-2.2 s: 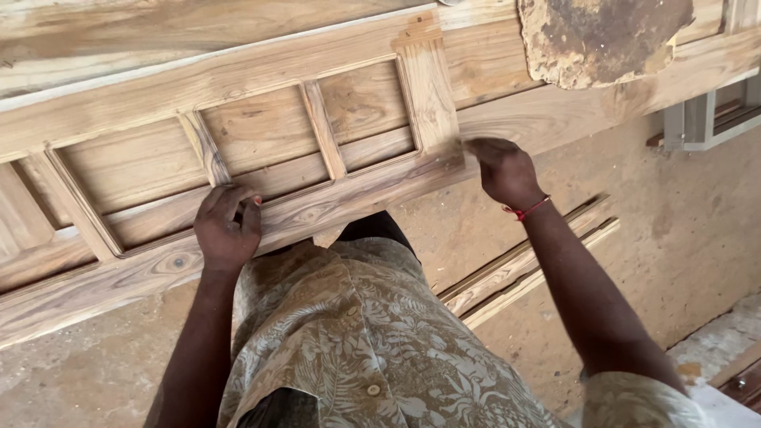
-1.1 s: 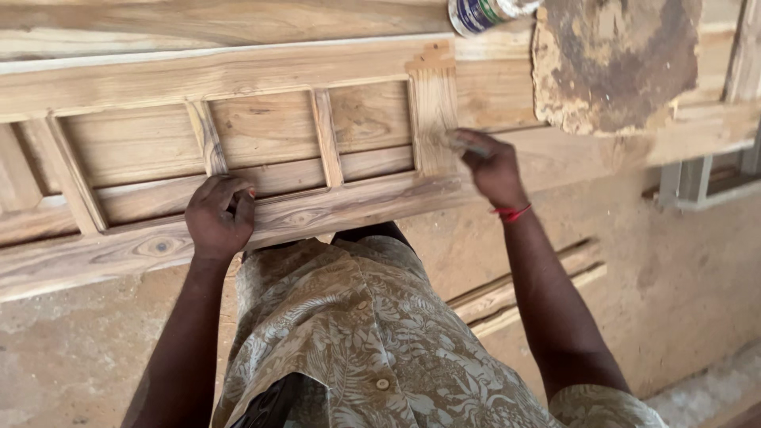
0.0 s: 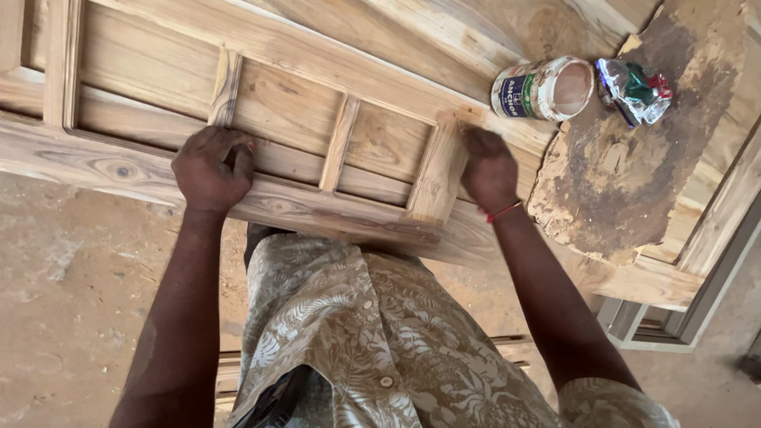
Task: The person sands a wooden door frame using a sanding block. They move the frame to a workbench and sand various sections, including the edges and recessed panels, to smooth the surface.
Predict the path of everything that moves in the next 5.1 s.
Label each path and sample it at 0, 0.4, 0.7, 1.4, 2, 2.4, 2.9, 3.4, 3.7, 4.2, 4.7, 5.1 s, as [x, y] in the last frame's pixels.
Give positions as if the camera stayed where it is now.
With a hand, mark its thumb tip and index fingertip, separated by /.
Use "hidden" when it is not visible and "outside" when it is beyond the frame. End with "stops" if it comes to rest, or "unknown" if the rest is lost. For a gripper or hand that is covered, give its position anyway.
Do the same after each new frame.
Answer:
small metal putty scraper blade: [466, 131] [451, 112] [484, 141] [479, 171] [352, 175] [327, 175] [319, 182] [318, 197] [316, 196] [319, 189] [275, 171] [237, 162]
left hand: [241, 146]/[246, 142] [240, 145]/[244, 139] [238, 147]/[242, 144] [255, 148]/[258, 141] [361, 210]/[365, 209] [330, 208]/[335, 202] [314, 214]/[323, 206] [306, 226]/[311, 229] [310, 226]/[314, 229] [314, 221]/[318, 227] [268, 200]/[266, 207] [235, 188]/[237, 189]
right hand: [476, 157]/[463, 134] [470, 127]/[444, 116] [504, 155]/[476, 146] [493, 174]/[485, 150] [374, 200]/[368, 173] [351, 196]/[369, 164] [331, 191]/[353, 146] [352, 210]/[357, 170] [350, 219]/[346, 171] [350, 225]/[349, 191] [398, 214]/[415, 174] [406, 142]/[435, 131]

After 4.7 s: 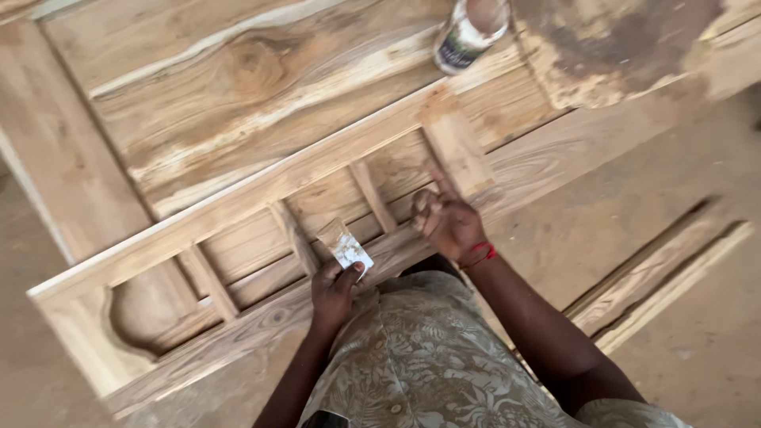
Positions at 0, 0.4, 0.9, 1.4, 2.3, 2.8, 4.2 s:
small metal putty scraper blade: [346, 248] [324, 263] [322, 267] [325, 267] [325, 267] [322, 264] [328, 261]
left hand: [356, 269]/[360, 275] [335, 279]/[337, 279] [334, 283]/[337, 286] [336, 282]/[339, 285] [336, 281]/[339, 285] [336, 278]/[337, 280] [338, 276]/[342, 277]
right hand: [438, 207]/[427, 171] [405, 156]/[421, 129] [392, 131]/[419, 124] [404, 159]/[418, 138] [394, 139]/[419, 129] [382, 138]/[406, 117] [357, 182]/[364, 150]

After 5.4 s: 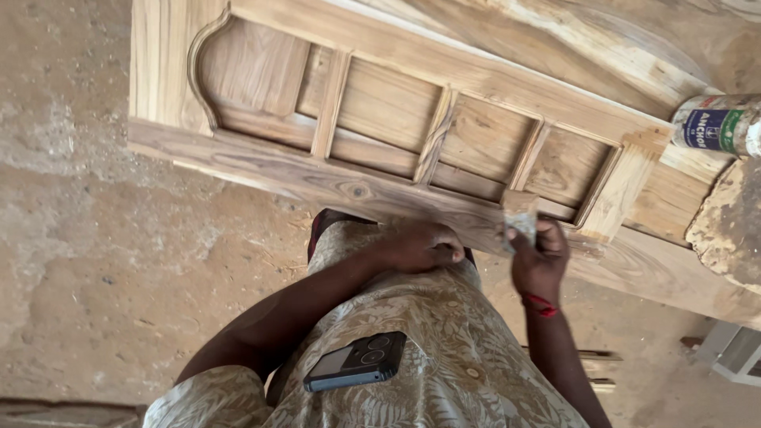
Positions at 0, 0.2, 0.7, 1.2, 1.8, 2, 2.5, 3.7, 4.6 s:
small metal putty scraper blade: [520, 218] [528, 215] [360, 193] [342, 193] [351, 192] [382, 208] [358, 205] [393, 212] [225, 162]
left hand: [457, 257]/[457, 255] [422, 253]/[423, 248] [353, 263]/[351, 258] [319, 269]/[320, 260] [321, 268]/[318, 268] [316, 273]/[316, 274] [317, 266]/[316, 268] [318, 263]/[317, 263] [267, 259]/[270, 262]
right hand: [513, 228]/[523, 225] [528, 225]/[540, 219] [376, 199]/[365, 193] [366, 195]/[342, 193] [369, 183]/[342, 188] [403, 205]/[370, 211] [369, 207]/[351, 208] [412, 213]/[385, 214] [238, 163]/[223, 163]

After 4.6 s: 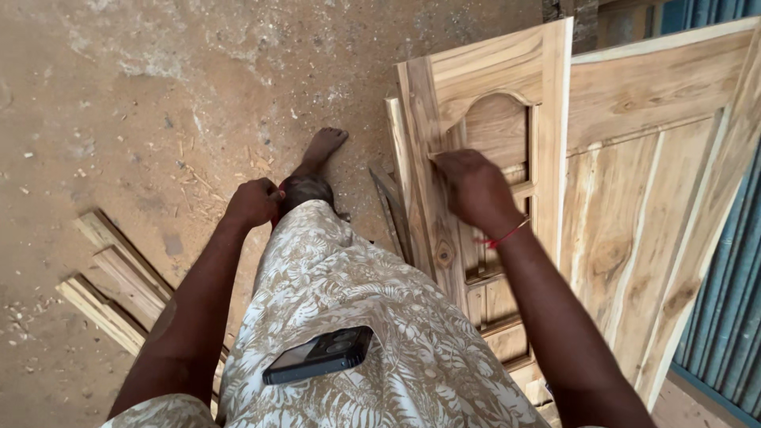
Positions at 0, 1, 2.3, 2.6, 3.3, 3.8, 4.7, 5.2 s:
small metal putty scraper blade: [439, 162] [451, 91] [422, 88] [447, 63] [434, 44] [413, 94] [429, 134] [553, 115]
left hand: [283, 193]/[275, 194] [278, 181]/[271, 182] [261, 173]/[255, 178] [260, 174]/[253, 178] [253, 169]/[247, 173] [245, 186]/[240, 191] [289, 143]/[283, 143] [425, 58]/[421, 55]
right hand: [446, 174]/[437, 160] [452, 106]/[453, 80] [425, 104]/[421, 91] [453, 77]/[444, 56] [452, 29]/[432, 37] [431, 124]/[410, 96] [444, 162]/[423, 141] [551, 141]/[547, 116]

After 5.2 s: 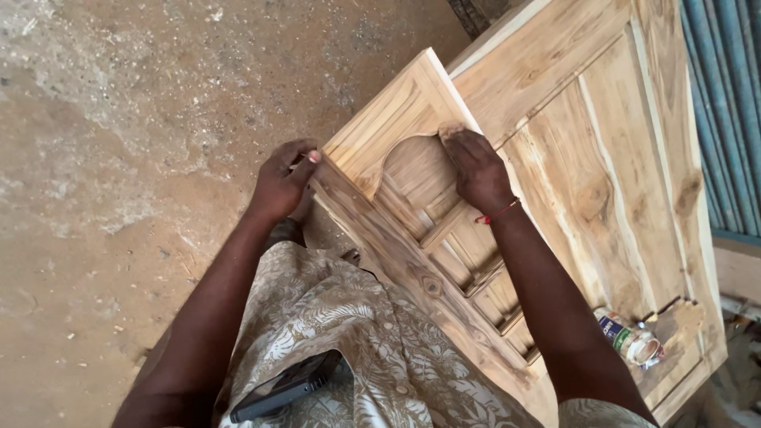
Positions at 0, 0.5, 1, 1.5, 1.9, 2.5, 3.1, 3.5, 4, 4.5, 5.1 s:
small metal putty scraper blade: [451, 136] [439, 124] [449, 127] [434, 122] [473, 138] [477, 173] [361, 124] [361, 131] stops
left hand: [314, 154]/[312, 145] [315, 161]/[316, 154] [317, 160]/[315, 151] [316, 161]/[314, 153] [314, 158]/[315, 152] [379, 197]/[376, 191] [364, 146]/[354, 162] stops
right hand: [462, 157]/[445, 141] [439, 148]/[435, 124] [459, 159]/[446, 133] [429, 151]/[431, 126] [478, 159]/[467, 133] [499, 176]/[485, 156] [411, 168]/[440, 150] [399, 148]/[441, 140] [413, 164]/[441, 143] [407, 162]/[445, 132] [414, 173]/[445, 136]

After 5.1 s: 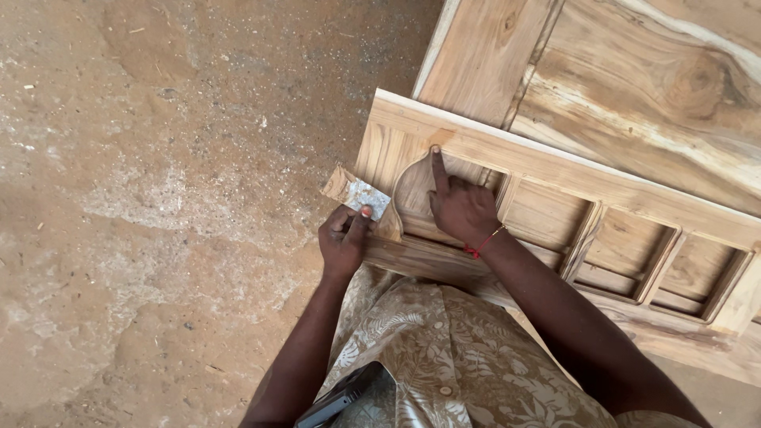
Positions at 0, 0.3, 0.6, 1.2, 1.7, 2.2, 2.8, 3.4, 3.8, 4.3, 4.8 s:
right hand: [431, 196]/[440, 149] [438, 194]/[438, 155] [427, 197]/[448, 151] [426, 194]/[438, 151] [420, 194]/[426, 155] [411, 226]/[410, 184] [378, 228]/[365, 186] [434, 207]/[435, 158] [414, 205]/[431, 155] [423, 202]/[430, 160] [415, 200]/[429, 147]

